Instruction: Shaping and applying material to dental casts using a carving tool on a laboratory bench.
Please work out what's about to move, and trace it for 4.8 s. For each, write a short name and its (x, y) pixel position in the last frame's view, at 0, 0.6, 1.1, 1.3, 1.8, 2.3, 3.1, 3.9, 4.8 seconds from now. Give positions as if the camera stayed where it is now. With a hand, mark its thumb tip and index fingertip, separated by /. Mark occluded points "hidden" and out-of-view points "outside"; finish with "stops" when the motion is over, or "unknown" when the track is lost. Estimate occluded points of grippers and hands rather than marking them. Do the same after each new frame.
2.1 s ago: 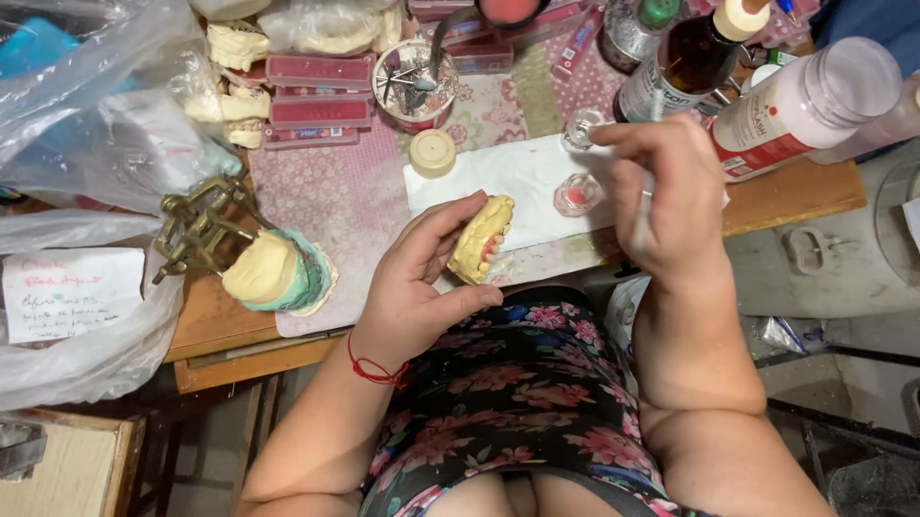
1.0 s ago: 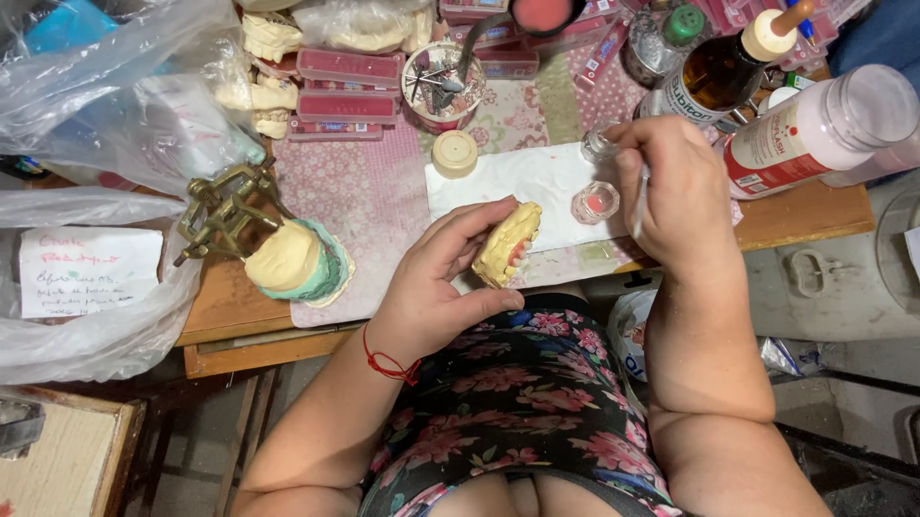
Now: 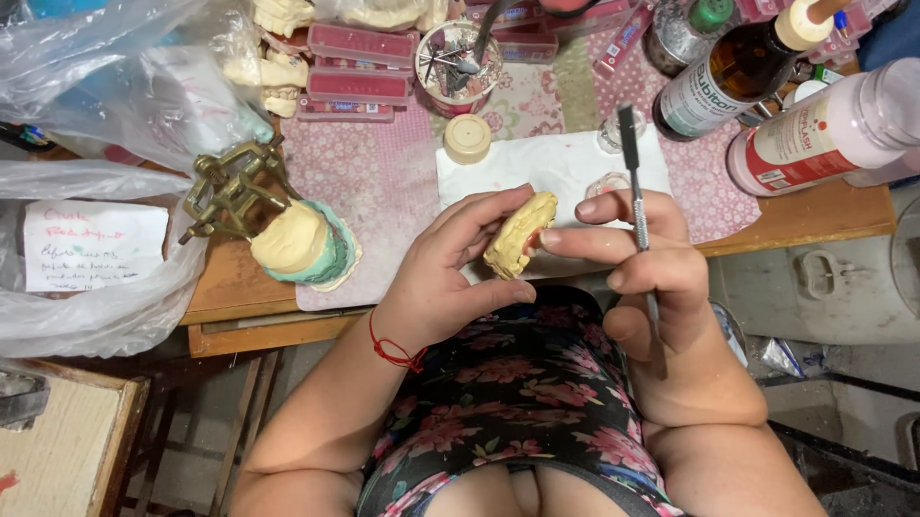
yellow dental cast with pink gum and teeth: (520, 234) (519, 235) (517, 231) (520, 231) (526, 241) (513, 232) (498, 220) (489, 207) (488, 222)
metal double-ended carving spatula: (641, 227) (627, 237) (720, 223) (735, 229) (687, 279) (702, 280) (680, 277) (662, 269) (647, 266)
left hand: (532, 296)/(524, 198) (533, 296)/(525, 198) (526, 280)/(521, 195) (526, 281)/(523, 194) (536, 296)/(534, 208) (525, 300)/(516, 192) (457, 234)/(497, 177) (491, 253)/(479, 159) (476, 265)/(497, 188)
right hand: (620, 318)/(624, 290) (607, 325)/(612, 295) (747, 263)/(726, 195) (725, 230)/(715, 206) (732, 296)/(689, 278) (697, 294)/(683, 268) (679, 296)/(659, 268) (664, 295)/(648, 260) (650, 291)/(634, 257)

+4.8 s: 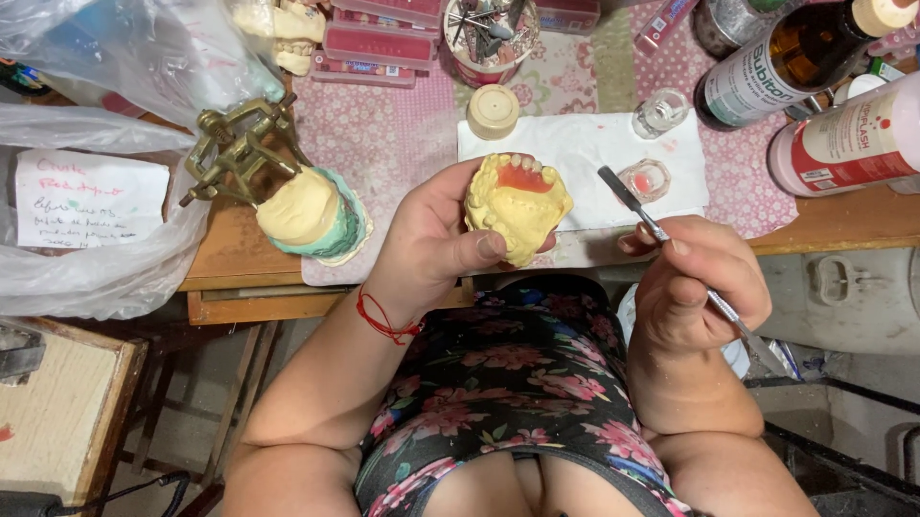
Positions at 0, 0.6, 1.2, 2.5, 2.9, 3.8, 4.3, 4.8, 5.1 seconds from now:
yellow dental cast with pink gum and teeth: (516, 204) (517, 216) (526, 216) (522, 233) stops
metal double-ended carving spatula: (686, 264) (781, 217) (779, 217) (672, 212) (662, 215) (750, 186) (706, 183) (640, 232) (624, 229)
left hand: (501, 251)/(527, 168) (502, 252)/(523, 174) (520, 253)/(530, 174) (495, 224)/(548, 197) (494, 224)/(540, 190) (479, 212)/(534, 192) (487, 213)/(537, 193) (494, 218)/(540, 194) (498, 222)/(542, 197)
right hand: (688, 292)/(670, 253) (794, 228)/(784, 199) (757, 189)/(729, 196) (688, 212)/(671, 204) (678, 217)/(663, 204) (721, 147)/(714, 132) (690, 121)/(691, 120) (621, 300)/(628, 273) (604, 295)/(611, 266)

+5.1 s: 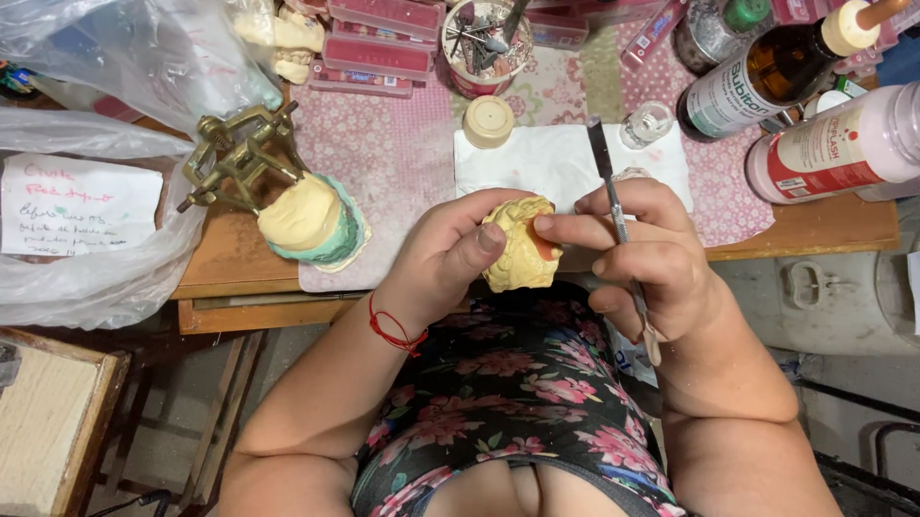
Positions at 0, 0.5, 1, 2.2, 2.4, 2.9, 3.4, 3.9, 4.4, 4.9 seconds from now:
yellow dental cast with pink gum and teeth: (520, 244) (519, 244) (519, 244) (519, 244) (517, 243) (521, 242) (562, 237) (563, 257) (511, 222) (397, 133)
metal double-ended carving spatula: (622, 237) (657, 235) (614, 247) (604, 261) (615, 266) (745, 289) (776, 279) (756, 283) (768, 305) (790, 292)
left hand: (502, 231)/(540, 207) (498, 231)/(537, 205) (501, 233)/(540, 206) (502, 232)/(538, 204) (498, 231)/(538, 205) (500, 226)/(540, 198) (533, 273)/(552, 196) (534, 289)/(553, 236) (496, 247)/(505, 187) (354, 123)/(357, 98)
right hand: (605, 301)/(610, 273) (637, 299)/(640, 278) (593, 307)/(598, 283) (573, 320)/(573, 278) (587, 323)/(586, 283) (712, 303)/(729, 275) (752, 294)/(747, 256) (735, 302)/(724, 261) (754, 298)/(779, 232) (814, 340)/(788, 256)

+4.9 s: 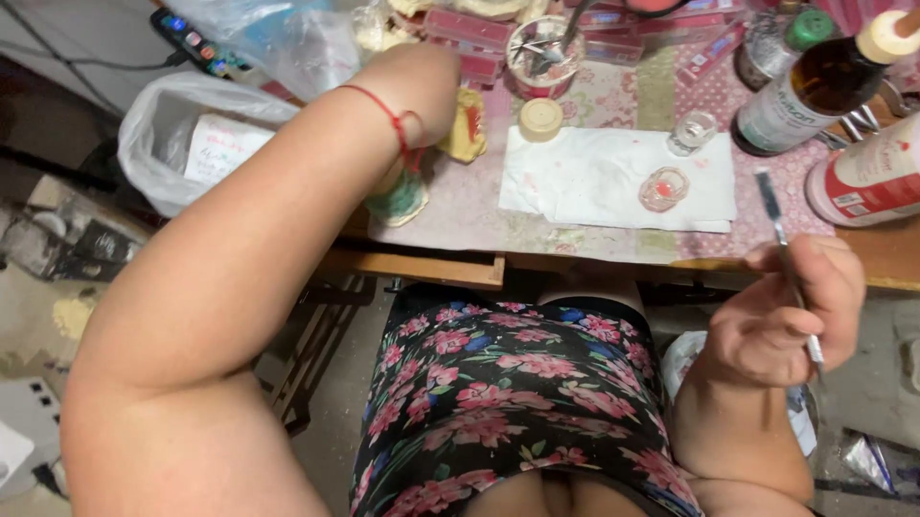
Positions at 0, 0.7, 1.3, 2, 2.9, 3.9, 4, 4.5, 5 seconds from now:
metal double-ended carving spatula: (793, 280) (706, 312) (643, 305) (571, 290) (629, 350) (789, 193) (797, 191) (882, 206) (872, 213)
brass articulator with green dental casts: (398, 194) (381, 171) (373, 160) (469, 204) (460, 196) (578, 220) (578, 220) (568, 223) (585, 251)
left hand: (432, 114)/(439, 97) (354, 152)/(387, 125) (356, 126)/(339, 87) (456, 159)/(445, 89) (423, 220)/(440, 172) (574, 183)/(612, 165) (576, 182)/(612, 166) (564, 192)/(593, 174) (587, 219)/(609, 201)
right hand: (808, 323)/(801, 248) (698, 333)/(691, 266) (624, 322)/(601, 265) (512, 362)/(560, 277) (568, 348)/(601, 294) (742, 169)/(726, 183) (748, 174)/(727, 195) (916, 190)/(856, 196) (894, 205)/(853, 201)

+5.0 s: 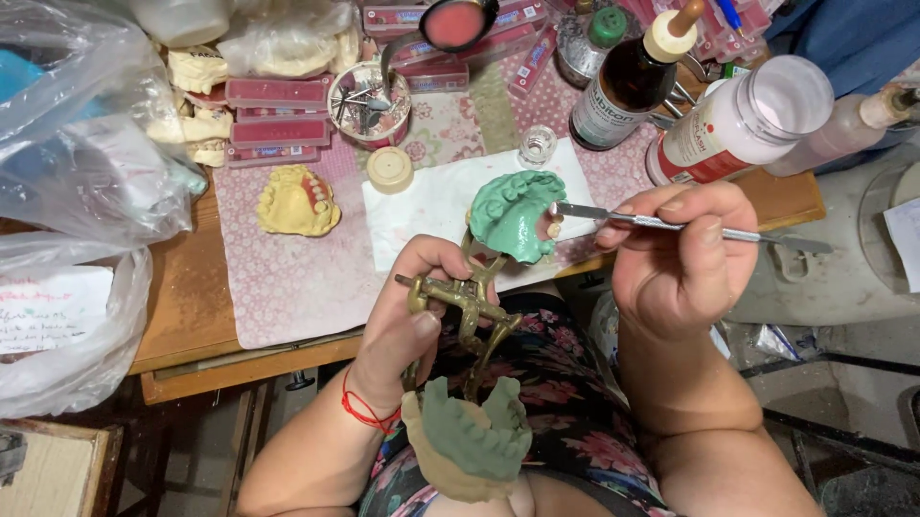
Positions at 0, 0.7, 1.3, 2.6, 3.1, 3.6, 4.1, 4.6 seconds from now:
metal double-ended carving spatula: (687, 227) (691, 245) (677, 229) (648, 186) (651, 215) (651, 209) (638, 232) (648, 237)
brass articulator with green dental casts: (467, 304) (469, 302) (466, 301) (469, 250) (464, 231) (426, 224) (433, 160) (433, 160)
left hand: (438, 317)/(462, 273) (440, 316)/(466, 272) (436, 314)/(463, 274) (440, 256)/(457, 225) (440, 233)/(442, 203) (402, 224)/(415, 216) (510, 249)/(502, 232) (524, 229)/(541, 206)
right hand: (701, 220)/(671, 215) (692, 243)/(670, 230) (695, 219)/(655, 217) (615, 177)/(599, 205) (607, 201)/(585, 216) (581, 201)/(566, 203) (572, 227)/(552, 225) (573, 234)/(583, 229)

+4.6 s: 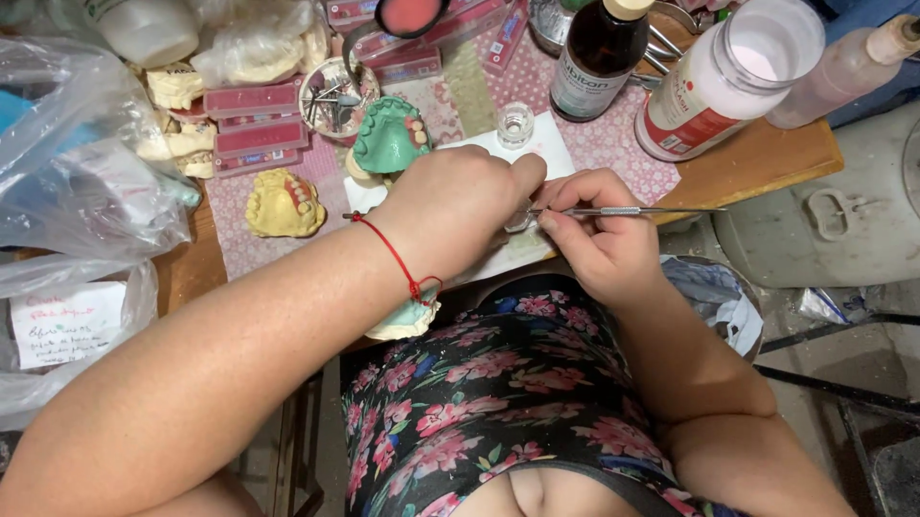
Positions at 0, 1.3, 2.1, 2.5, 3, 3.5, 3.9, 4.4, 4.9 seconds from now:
metal double-ended carving spatula: (625, 211) (613, 353) (611, 353) (589, 288) (626, 194) (629, 167) (588, 155) (647, 151) (600, 214)
brass articulator with green dental casts: (391, 151) (391, 151) (391, 151) (391, 151) (391, 151) (396, 220) (394, 220) (381, 243) (380, 321)
small glass dish of pink resin: (519, 217) (459, 276) (458, 312) (388, 279) (258, 265) hidden hidden hidden hidden
left hand: (501, 214)/(515, 188) (470, 262)/(472, 230) (462, 255)/(440, 260) (453, 269)/(379, 221) (305, 265)/(258, 233) (403, 200)/(342, 134) (407, 186)/(350, 121) (394, 202)/(340, 139) (410, 261)/(385, 164)
right hand: (547, 215)/(558, 208) (542, 323)/(529, 297) (553, 328)/(527, 306) (580, 284)/(546, 276) (630, 184)/(608, 172) (603, 144)/(587, 134) (555, 133)/(540, 132) (627, 130)/(605, 121) (594, 217)/(579, 201)

